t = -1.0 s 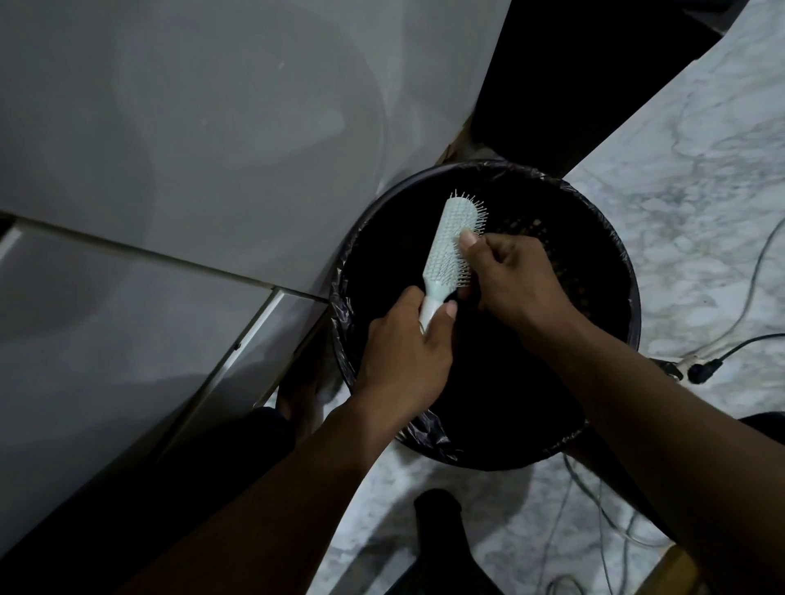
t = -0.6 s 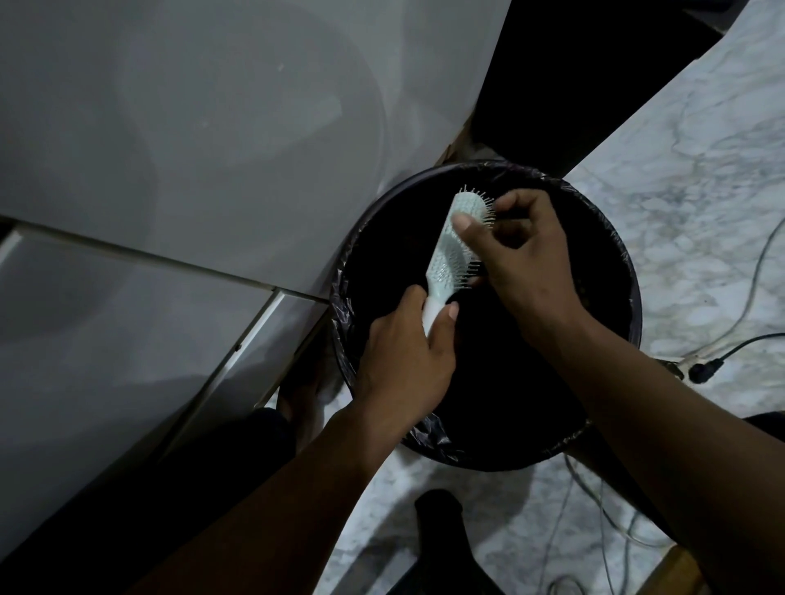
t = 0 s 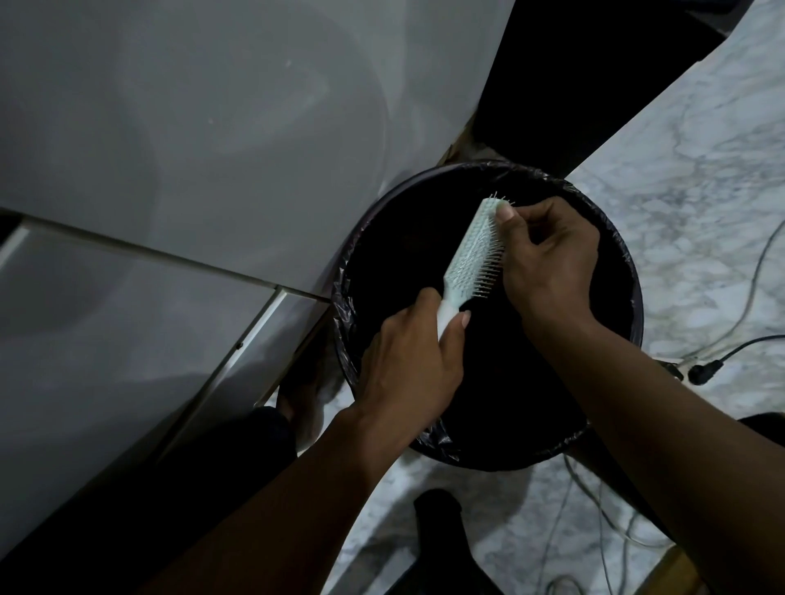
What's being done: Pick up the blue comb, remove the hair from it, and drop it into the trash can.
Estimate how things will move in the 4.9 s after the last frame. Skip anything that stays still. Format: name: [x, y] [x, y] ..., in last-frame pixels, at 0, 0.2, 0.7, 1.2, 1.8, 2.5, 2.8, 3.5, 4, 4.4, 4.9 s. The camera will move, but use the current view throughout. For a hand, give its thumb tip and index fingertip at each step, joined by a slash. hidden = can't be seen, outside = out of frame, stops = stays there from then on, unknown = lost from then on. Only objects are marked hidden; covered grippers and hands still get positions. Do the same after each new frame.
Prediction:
light blue hairbrush: [465, 272] [464, 278] [437, 286] [424, 285] [461, 292] [443, 291] [449, 297] [447, 284] [437, 279] [420, 269] hidden
left hand: [469, 311]/[444, 327] [465, 312]/[440, 326] [440, 315]/[418, 322] [428, 310]/[404, 318] [463, 323]/[445, 340] [446, 317]/[429, 338] [454, 319]/[436, 340] [447, 316]/[426, 332] [439, 308]/[421, 331] [426, 305]/[407, 335] unknown
right hand: [507, 200]/[505, 223] [518, 199]/[506, 233] [530, 225]/[506, 250] [558, 248]/[550, 251] [478, 230]/[491, 239] [507, 234]/[510, 246] [452, 250]/[462, 232] [540, 217]/[517, 242] [492, 255]/[495, 255] [479, 244]/[490, 242] unknown

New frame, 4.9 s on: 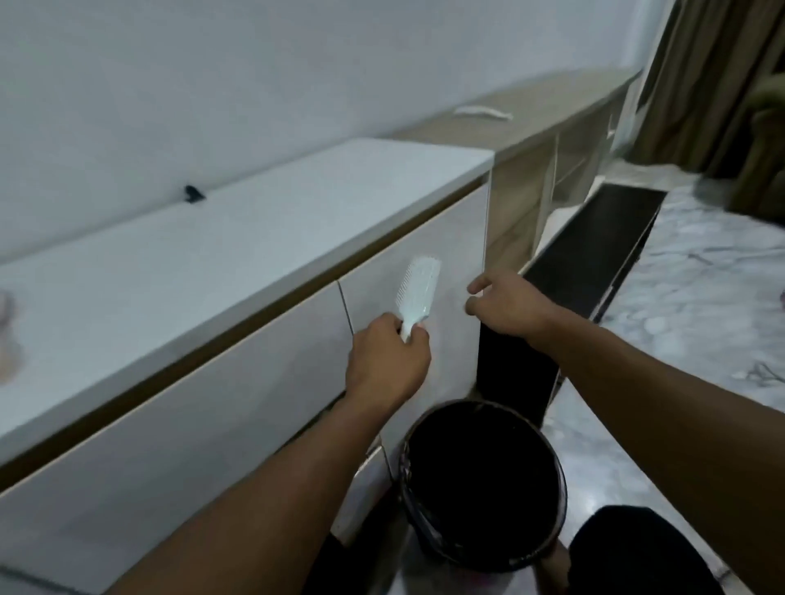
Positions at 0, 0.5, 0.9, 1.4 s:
light blue hairbrush: [415, 304] [266, 181] outside outside
left hand: [417, 321]/[412, 336] [257, 206]/[261, 230] [1, 140]/[5, 178] outside
right hand: [468, 301]/[469, 290] [380, 186]/[381, 175] [186, 106]/[200, 98] [83, 186]/[103, 176]

